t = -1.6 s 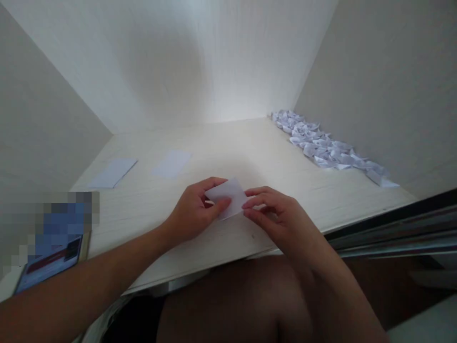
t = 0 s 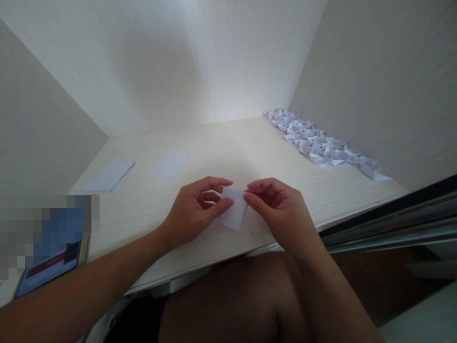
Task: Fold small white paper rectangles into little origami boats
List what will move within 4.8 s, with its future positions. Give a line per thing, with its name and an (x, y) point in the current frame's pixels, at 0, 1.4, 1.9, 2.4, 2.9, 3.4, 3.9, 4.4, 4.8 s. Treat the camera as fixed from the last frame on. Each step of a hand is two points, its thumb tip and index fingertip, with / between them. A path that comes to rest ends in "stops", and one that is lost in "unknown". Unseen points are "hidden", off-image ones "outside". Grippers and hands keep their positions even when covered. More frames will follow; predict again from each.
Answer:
right hand: (242, 195)/(248, 188) (240, 199)/(246, 192) (244, 192)/(243, 197) (244, 192)/(245, 198) (245, 191)/(245, 197) (245, 190)/(246, 196) (241, 196)/(247, 197) (241, 195)/(247, 195) (241, 195)/(247, 192)

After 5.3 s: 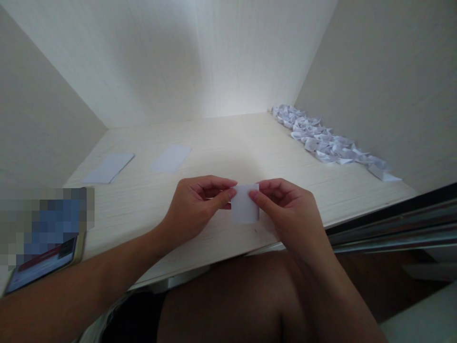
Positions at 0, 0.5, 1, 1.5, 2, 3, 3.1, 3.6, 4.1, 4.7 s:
small folded white paper: (245, 204) (245, 204) (246, 206) (240, 223) (241, 238) (238, 218) (238, 218) (223, 197) (239, 190) (237, 181)
left hand: (244, 195)/(239, 185) (241, 190)/(238, 185) (241, 195)/(238, 190) (242, 198)/(240, 204) (242, 210)/(236, 218) (234, 188)/(229, 203) (238, 192)/(234, 205) (222, 175)/(217, 186) (232, 177)/(232, 176) (233, 178)/(227, 165)
right hand: (247, 191)/(253, 189) (249, 189)/(253, 192) (249, 187)/(253, 192) (235, 204)/(240, 210) (233, 213)/(237, 223) (244, 206)/(244, 213) (246, 207)/(245, 216) (253, 202)/(254, 210) (247, 193)/(245, 193) (254, 197)/(241, 186)

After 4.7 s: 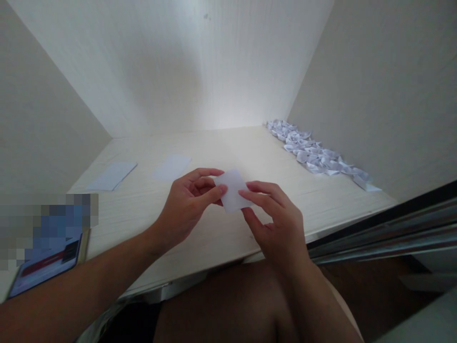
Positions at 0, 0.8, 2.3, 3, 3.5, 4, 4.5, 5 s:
small folded white paper: (233, 190) (244, 191) (245, 201) (244, 204) stops
left hand: (229, 187)/(224, 175) (232, 200)/(238, 195) (234, 204)/(236, 192) (235, 202)/(234, 196) (237, 203)/(236, 199) stops
right hand: (248, 204)/(237, 194) (253, 203)/(247, 202) (249, 197)/(259, 200) (244, 203)/(248, 190) (243, 204)/(247, 195) (245, 204)/(249, 196) (247, 203)/(250, 197) (246, 201)/(247, 206)

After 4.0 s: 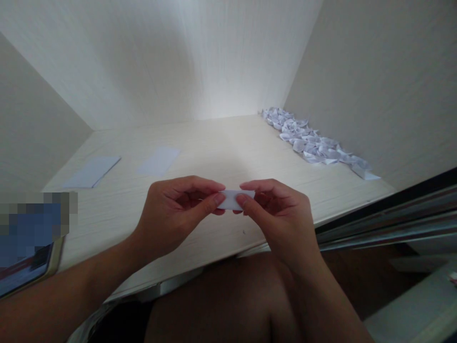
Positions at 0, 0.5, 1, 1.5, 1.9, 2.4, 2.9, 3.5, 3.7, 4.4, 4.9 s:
small folded white paper: (236, 200) (236, 200) (235, 201) (234, 210) (233, 210) (232, 209) (234, 205) (234, 201) (230, 201) (223, 200) (225, 198)
left hand: (225, 197)/(227, 192) (226, 198)/(228, 193) (225, 197)/(227, 193) (229, 203)/(229, 195) (230, 202)/(228, 186) (229, 201)/(230, 178) (233, 207)/(231, 187) (236, 209)/(231, 186) (235, 207)/(229, 187) (239, 211)/(226, 188) (236, 212)/(232, 187)
right hand: (235, 198)/(239, 188) (238, 196)/(240, 190) (237, 193)/(239, 199) (233, 203)/(233, 213) (232, 204)/(231, 214) (231, 201)/(232, 213) (233, 199)/(234, 208) (237, 193)/(235, 201) (233, 193)/(232, 200) (228, 195)/(225, 199) (231, 193)/(227, 199)

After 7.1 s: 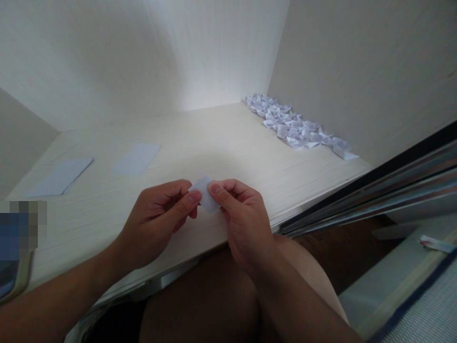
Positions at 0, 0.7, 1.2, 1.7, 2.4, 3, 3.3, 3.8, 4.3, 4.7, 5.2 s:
small folded white paper: (206, 193) (207, 200) (205, 206) (202, 210) (212, 197) (207, 206) (209, 207) (212, 214) (213, 199) (218, 200) (205, 202)
left hand: (198, 193)/(192, 216) (195, 189)/(189, 218) (197, 187)/(186, 213) (196, 188)/(186, 209) (202, 187)/(199, 198) (195, 196)/(202, 187) (197, 196)/(200, 196) (198, 196)/(199, 200) (198, 193)/(199, 198) (206, 203)/(202, 198) (212, 200)/(205, 201)
right hand: (209, 181)/(210, 191) (204, 185)/(211, 195) (198, 193)/(203, 201) (190, 197)/(199, 204) (205, 184)/(212, 192) (207, 187)/(209, 204) (208, 189)/(208, 196) (210, 187)/(210, 195) (208, 186)/(216, 182) (219, 185)/(225, 185) (208, 199)/(209, 198)

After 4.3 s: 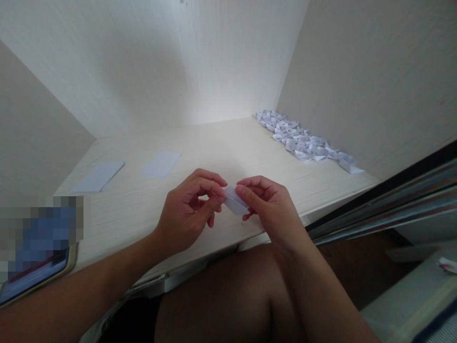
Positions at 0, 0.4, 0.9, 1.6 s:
small folded white paper: (236, 201) (239, 203) (225, 204) (227, 216)
left hand: (224, 195)/(225, 199) (231, 203)/(226, 199) (232, 202)/(225, 203) (221, 203)/(220, 190)
right hand: (233, 189)/(237, 187) (239, 189)/(244, 190) (227, 202)/(228, 201) (237, 220)/(239, 215)

